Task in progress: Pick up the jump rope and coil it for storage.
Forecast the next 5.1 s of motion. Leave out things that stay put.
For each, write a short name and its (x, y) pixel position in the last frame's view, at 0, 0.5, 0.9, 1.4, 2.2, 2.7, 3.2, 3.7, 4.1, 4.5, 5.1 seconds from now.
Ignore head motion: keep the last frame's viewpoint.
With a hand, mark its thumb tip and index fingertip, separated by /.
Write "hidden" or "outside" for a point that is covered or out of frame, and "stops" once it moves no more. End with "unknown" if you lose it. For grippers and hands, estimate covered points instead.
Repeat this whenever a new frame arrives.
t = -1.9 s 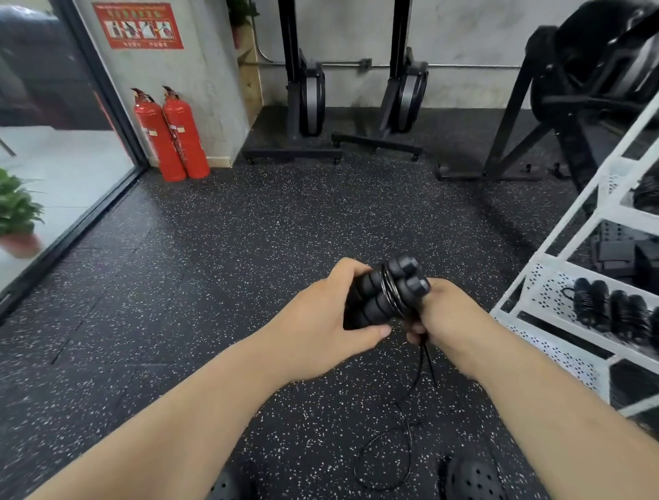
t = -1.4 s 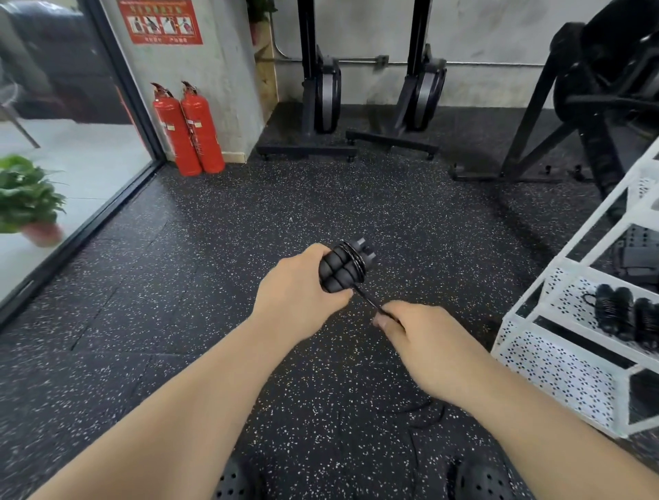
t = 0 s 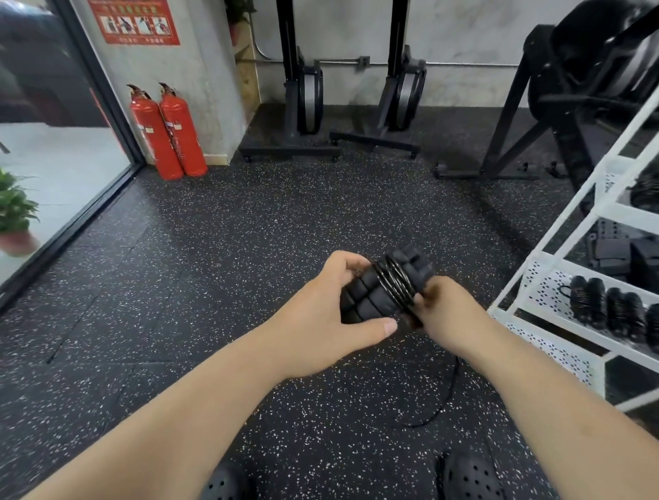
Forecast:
black jump rope with foam handles: (385, 288) (335, 280) (371, 341) (400, 360) (332, 277) (358, 328) (391, 349) (383, 296) (326, 278) (372, 331) (426, 334)
left hand: (394, 325)/(372, 267) (338, 304)/(327, 268) (357, 365)/(370, 321) (377, 392)/(389, 330) (339, 299)/(320, 277) (352, 353)/(359, 311) (372, 377)/(386, 323) (374, 334)/(366, 284) (324, 306)/(311, 272) (359, 359)/(364, 311) (401, 377)/(404, 308)
right hand: (409, 297)/(414, 319) (362, 317)/(367, 325) (372, 319)/(387, 308) (401, 319)/(404, 309) (360, 315)/(358, 334) (356, 311)/(368, 308) (387, 303)/(396, 301) (397, 307)/(386, 329) (351, 326)/(361, 345) (372, 310)/(384, 307) (401, 300)/(431, 325)

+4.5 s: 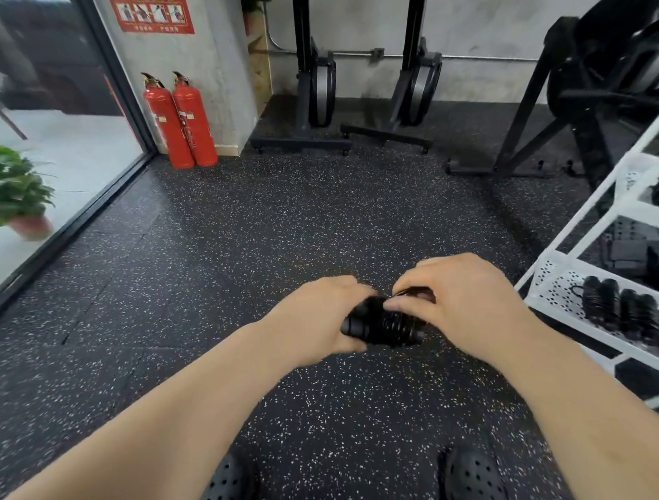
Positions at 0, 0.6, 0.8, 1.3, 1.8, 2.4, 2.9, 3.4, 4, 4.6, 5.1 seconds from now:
black jump rope with foam handles: (382, 322) (437, 326) (405, 277) (360, 292) (404, 334) (383, 261) (358, 247) (367, 259) (360, 242) (360, 234) (361, 237)
left hand: (368, 349)/(374, 302) (412, 367)/(416, 299) (397, 319)/(383, 265) (348, 319)/(344, 281) (366, 335)/(392, 299) (361, 272)/(339, 215) (355, 247)/(330, 200) (359, 237)/(362, 209) (358, 241)/(343, 200) (358, 244)/(342, 196) (360, 247)/(343, 195)
right hand: (384, 300)/(395, 298) (413, 291)/(442, 318) (415, 299)/(415, 333) (369, 327)/(378, 334) (394, 311)/(407, 306) (388, 261)/(400, 263) (373, 265)/(368, 258) (376, 254)/(392, 243) (394, 235)/(407, 203) (392, 234)/(377, 223) (383, 234)/(374, 244)

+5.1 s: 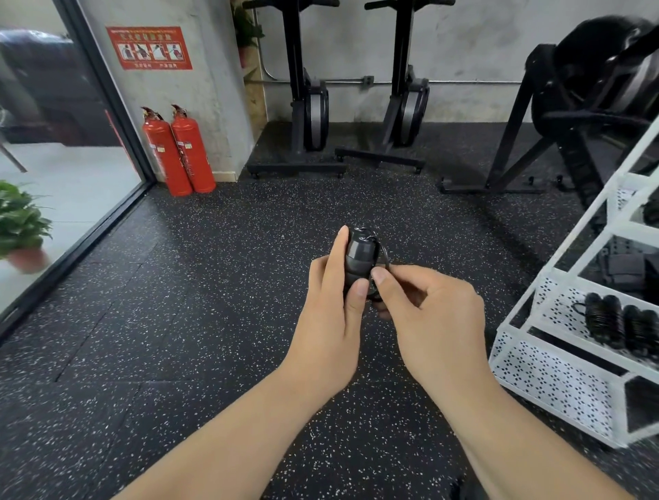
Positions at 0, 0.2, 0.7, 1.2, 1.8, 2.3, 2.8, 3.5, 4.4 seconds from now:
black jump rope with foam handles: (361, 270) (365, 271) (370, 273) (370, 282) (329, 274) (382, 277) (458, 310) (646, 365) (588, 296)
left hand: (361, 280)/(342, 229) (363, 281)/(343, 230) (364, 283)/(352, 232) (359, 278)/(358, 237) (314, 249)/(328, 236) (389, 285)/(368, 242) (478, 343)/(441, 277) (646, 407)/(640, 330) (597, 325)/(581, 280)
right hand: (383, 267)/(374, 277) (397, 256)/(381, 286) (385, 265)/(387, 267) (389, 252)/(390, 256) (340, 281)/(353, 317) (428, 250)/(403, 249) (481, 280)/(449, 289) outside/(635, 339) outside/(647, 324)

